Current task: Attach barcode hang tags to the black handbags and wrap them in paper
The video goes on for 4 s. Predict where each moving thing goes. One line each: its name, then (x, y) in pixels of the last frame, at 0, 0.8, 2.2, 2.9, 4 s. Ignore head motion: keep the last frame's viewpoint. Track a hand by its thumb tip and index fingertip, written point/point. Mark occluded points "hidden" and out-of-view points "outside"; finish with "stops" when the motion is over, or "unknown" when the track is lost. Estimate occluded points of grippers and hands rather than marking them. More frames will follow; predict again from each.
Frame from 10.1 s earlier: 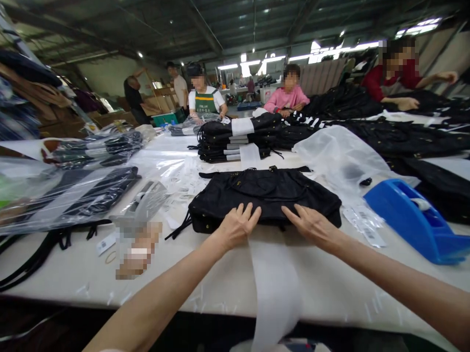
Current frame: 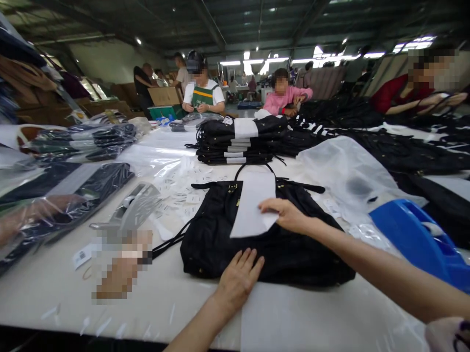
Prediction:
white wrapping paper strip: (255, 205) (252, 214) (249, 160) (260, 232) (265, 240)
left hand: (255, 273)/(264, 260) (250, 274)/(264, 261) (258, 263)/(262, 259) (253, 273)/(264, 263) (247, 274)/(264, 264)
right hand: (269, 213)/(263, 211) (281, 244)/(258, 226) (252, 159)/(250, 159) (278, 239)/(269, 241) (287, 282)/(278, 282)

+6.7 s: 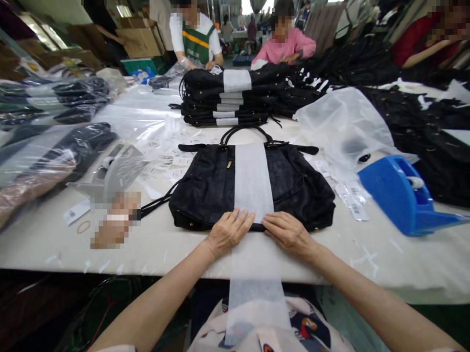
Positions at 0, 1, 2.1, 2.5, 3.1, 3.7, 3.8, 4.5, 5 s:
white wrapping paper strip: (253, 207) (253, 202) (254, 213) (255, 213) (256, 193) (255, 192) (254, 193) (254, 192) (254, 187)
left hand: (245, 226)/(252, 218) (246, 230)/(259, 221) (249, 231)/(264, 226) (246, 229)/(261, 227) (247, 214)/(248, 222) (244, 210)/(242, 218) (242, 209)/(239, 216) (241, 203)/(236, 195) (256, 202)/(260, 195)
right hand: (269, 231)/(263, 224) (324, 201)/(321, 199) (273, 296)/(255, 283) (274, 253)/(260, 244) (260, 202)/(263, 206) (262, 208)/(264, 210) stops

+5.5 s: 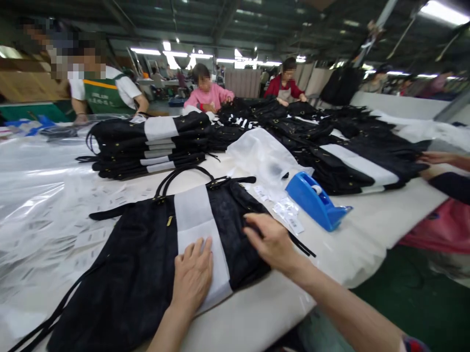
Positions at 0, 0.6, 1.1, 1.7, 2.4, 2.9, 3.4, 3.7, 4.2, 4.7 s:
piece of clear tape: hidden hidden (331, 213) (328, 238) (203, 244) (192, 231) (200, 222) (202, 228) (202, 228) hidden
left hand: (208, 256)/(211, 239) (207, 258)/(212, 242) (208, 256)/(211, 240) (209, 256)/(211, 240) (207, 258)/(209, 242) (206, 259)/(207, 243) (206, 258)/(207, 242) (206, 258)/(207, 242) (206, 260)/(203, 252) (206, 259)/(208, 248)
right hand: (250, 230)/(245, 218) (342, 206)/(328, 214) (336, 211)/(335, 214) (329, 236)/(327, 238) (216, 244)/(219, 245) (202, 229)/(206, 229) (205, 223)/(202, 213) (204, 215)/(201, 213) (211, 247)/(195, 248) unknown

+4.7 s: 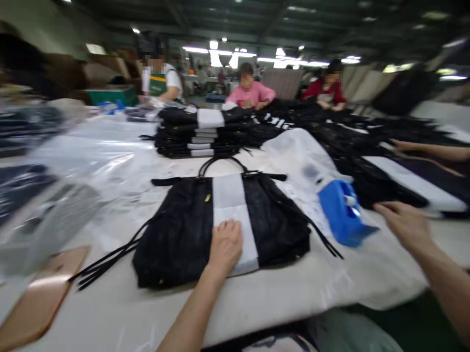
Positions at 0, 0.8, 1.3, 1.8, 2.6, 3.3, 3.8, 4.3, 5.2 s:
black handbag: (224, 228) (224, 228) (224, 228) (224, 228) (224, 228) (224, 228) (224, 228) (224, 228) (238, 226)
white wrapping paper strip: (233, 217) (246, 215) (246, 216) (226, 222) (222, 219) (225, 220) (233, 222) stops
piece of clear tape: hidden (393, 234) (370, 253) (278, 232) (224, 208) (220, 214) hidden hidden hidden

